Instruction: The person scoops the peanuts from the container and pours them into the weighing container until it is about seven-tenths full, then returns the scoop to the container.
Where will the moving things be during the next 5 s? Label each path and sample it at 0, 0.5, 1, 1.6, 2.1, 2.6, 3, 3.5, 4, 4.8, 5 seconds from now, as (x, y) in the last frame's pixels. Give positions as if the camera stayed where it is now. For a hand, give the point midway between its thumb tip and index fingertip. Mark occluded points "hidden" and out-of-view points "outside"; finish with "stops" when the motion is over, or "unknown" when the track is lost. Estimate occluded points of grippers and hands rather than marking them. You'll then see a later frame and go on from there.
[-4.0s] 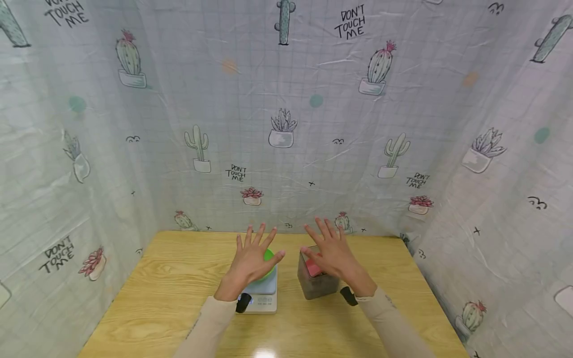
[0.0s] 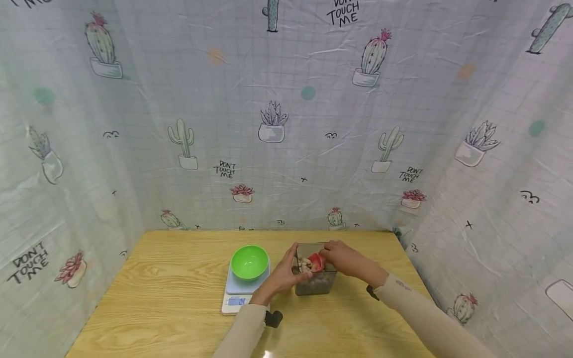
red plastic scoop: (314, 263) (312, 258) (314, 256) (317, 248) (313, 240) (298, 238) (280, 243) (265, 250) (262, 255) (267, 248) (266, 248)
right hand: (322, 261) (318, 257) (325, 256) (329, 250) (325, 242) (309, 240) (291, 244) (276, 250) (271, 253) (274, 245) (276, 245)

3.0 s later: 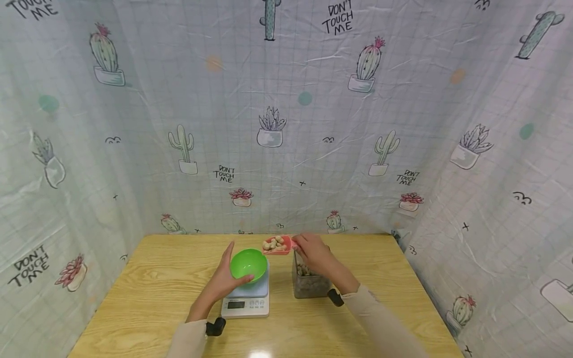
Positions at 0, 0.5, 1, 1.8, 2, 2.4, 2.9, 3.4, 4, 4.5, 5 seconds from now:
red plastic scoop: (278, 246) (264, 252) (261, 258) (266, 251) (265, 250) (271, 247) (287, 249) (308, 250) (316, 252) (319, 257) (315, 262)
right hand: (290, 246) (275, 253) (270, 255) (273, 247) (275, 248) (283, 248) (300, 252) (320, 253) (330, 254) (328, 252) (321, 258)

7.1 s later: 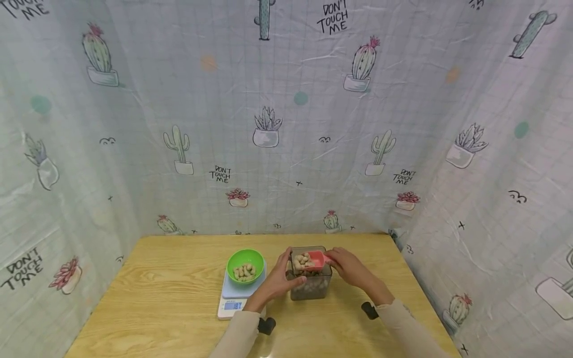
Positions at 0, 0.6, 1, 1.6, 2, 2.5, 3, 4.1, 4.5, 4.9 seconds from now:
red plastic scoop: (312, 261) (316, 251) (313, 244) (296, 241) (283, 243) (266, 253) (258, 257) (262, 249) (266, 249) (279, 242)
left hand: (296, 263) (296, 259) (291, 251) (266, 244) (248, 247) (240, 259) (238, 265) (239, 268) (236, 261) (242, 253)
right hand: (323, 261) (328, 253) (326, 246) (307, 242) (293, 246) (277, 253) (268, 257) (269, 244) (277, 249) (292, 245)

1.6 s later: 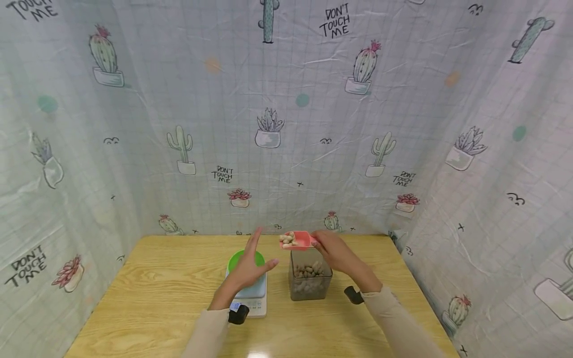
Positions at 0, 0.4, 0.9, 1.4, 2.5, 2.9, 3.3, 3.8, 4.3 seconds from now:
red plastic scoop: (297, 241) (284, 243) (267, 252) (259, 256) (263, 249) (267, 248) (281, 242) (303, 242) (315, 248)
left hand: (267, 244) (249, 246) (241, 258) (239, 265) (240, 267) (237, 260) (244, 252) (267, 249) (288, 258)
right hand: (308, 242) (294, 245) (278, 252) (269, 257) (270, 244) (278, 249) (293, 245) (315, 245) (327, 249)

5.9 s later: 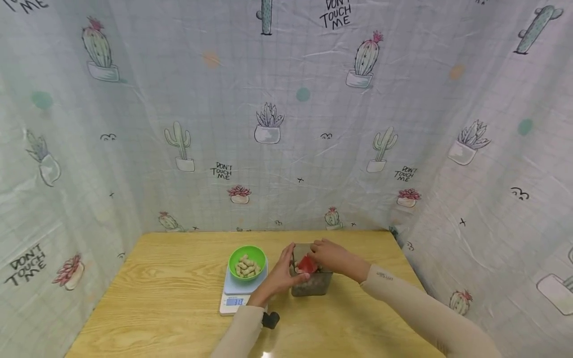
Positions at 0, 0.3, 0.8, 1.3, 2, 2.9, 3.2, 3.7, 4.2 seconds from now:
red plastic scoop: (308, 264) (307, 264) (307, 264) (305, 265) (307, 259) (318, 248) (318, 244) (301, 235) (280, 239)
left hand: (299, 258) (299, 258) (299, 258) (298, 259) (297, 259) (295, 255) (290, 250) (269, 246) (244, 252)
right hand: (313, 261) (312, 261) (313, 263) (310, 265) (318, 258) (330, 250) (329, 245) (312, 236) (291, 240)

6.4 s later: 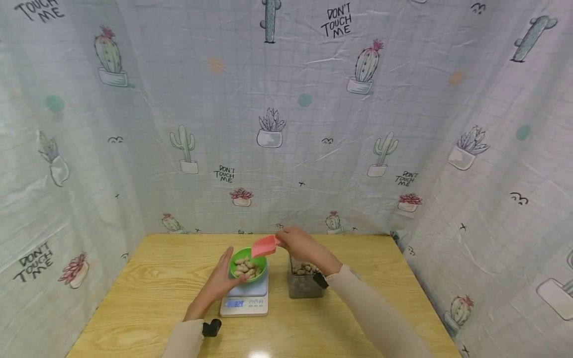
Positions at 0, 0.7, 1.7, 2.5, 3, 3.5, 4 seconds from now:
red plastic scoop: (264, 246) (283, 244) (315, 253) (317, 259) (311, 260) stops
left hand: (237, 262) (249, 252) (292, 259) (299, 261) stops
right hand: (274, 245) (295, 246) (327, 255) (327, 254) (315, 255) stops

